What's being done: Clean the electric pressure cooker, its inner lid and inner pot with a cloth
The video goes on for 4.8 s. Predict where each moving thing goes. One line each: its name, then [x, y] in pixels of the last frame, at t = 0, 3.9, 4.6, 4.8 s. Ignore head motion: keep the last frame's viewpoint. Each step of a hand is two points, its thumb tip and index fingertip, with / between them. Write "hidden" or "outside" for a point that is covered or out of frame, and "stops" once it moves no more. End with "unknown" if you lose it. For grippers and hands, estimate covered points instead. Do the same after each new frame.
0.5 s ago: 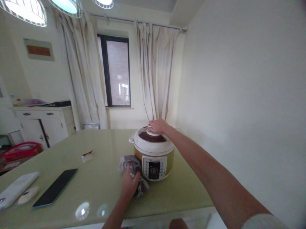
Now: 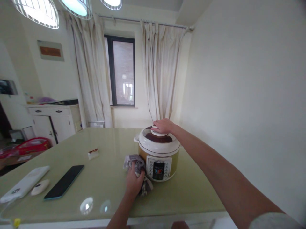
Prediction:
round pressure cooker lid: [159, 138] [175, 159] [175, 167] [176, 166]
right hand: [151, 129]/[155, 126] [180, 153]/[168, 154] [193, 156]/[188, 158] [196, 156]/[192, 155]

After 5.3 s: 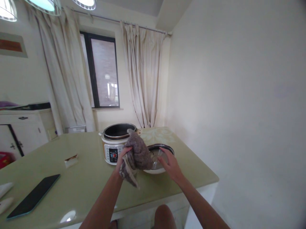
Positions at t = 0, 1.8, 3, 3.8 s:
purple-grey patterned cloth: hidden [159, 137] [146, 142] [140, 136]
right hand: [160, 157]/[160, 148] [161, 115]/[163, 106] [155, 137]/[156, 128] [164, 106]/[165, 104]

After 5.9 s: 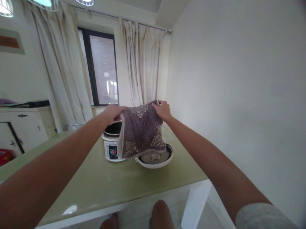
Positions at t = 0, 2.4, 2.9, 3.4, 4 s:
purple-grey patterned cloth: [142, 130] [154, 161] [154, 148] [167, 150] [148, 162]
left hand: [130, 106]/[124, 106] [138, 160]/[137, 155] [141, 164]/[135, 157] unknown
right hand: [152, 104]/[155, 105] [155, 174]/[151, 160] [151, 152]/[145, 147] [165, 157]/[162, 150] [146, 169]/[145, 159]

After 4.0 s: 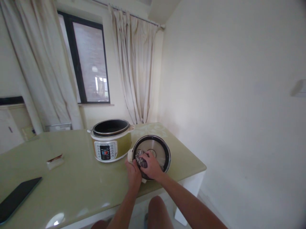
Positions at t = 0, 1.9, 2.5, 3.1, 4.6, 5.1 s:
purple-grey patterned cloth: [143, 161] [147, 163] [143, 149] [155, 147] [150, 160] [145, 150]
right hand: [142, 167]/[140, 157] [148, 169]/[145, 162] [142, 153]/[140, 147] [150, 148]/[149, 144] [148, 165]/[146, 159] [140, 152]/[141, 147]

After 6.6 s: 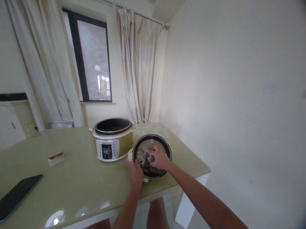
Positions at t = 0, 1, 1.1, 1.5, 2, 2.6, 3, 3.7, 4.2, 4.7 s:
purple-grey patterned cloth: [153, 162] [154, 153] [150, 149] [144, 155] [152, 150] [154, 158] [144, 152] [156, 141] [161, 149] [151, 168]
right hand: [150, 164]/[149, 158] [151, 152]/[152, 148] [146, 148]/[148, 143] [142, 158]/[142, 152] [149, 149]/[150, 145] [152, 159]/[151, 154] [140, 153]/[142, 148] [147, 149]/[146, 150] [159, 152]/[157, 147] [144, 168]/[142, 161]

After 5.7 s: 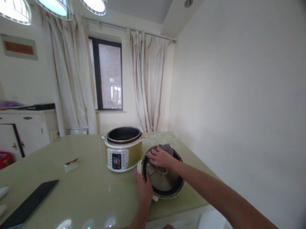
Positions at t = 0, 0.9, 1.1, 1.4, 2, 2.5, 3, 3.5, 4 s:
purple-grey patterned cloth: [161, 153] [158, 179] [155, 177] [176, 167] [159, 158] [168, 184] [172, 174] [155, 164] [168, 165]
right hand: [153, 161]/[152, 159] [158, 185]/[152, 177] [154, 185]/[150, 177] [167, 170]/[166, 168] [155, 161]/[152, 155] [165, 188]/[161, 180] [169, 176]/[165, 170] [150, 169]/[149, 161] [165, 166]/[164, 161]

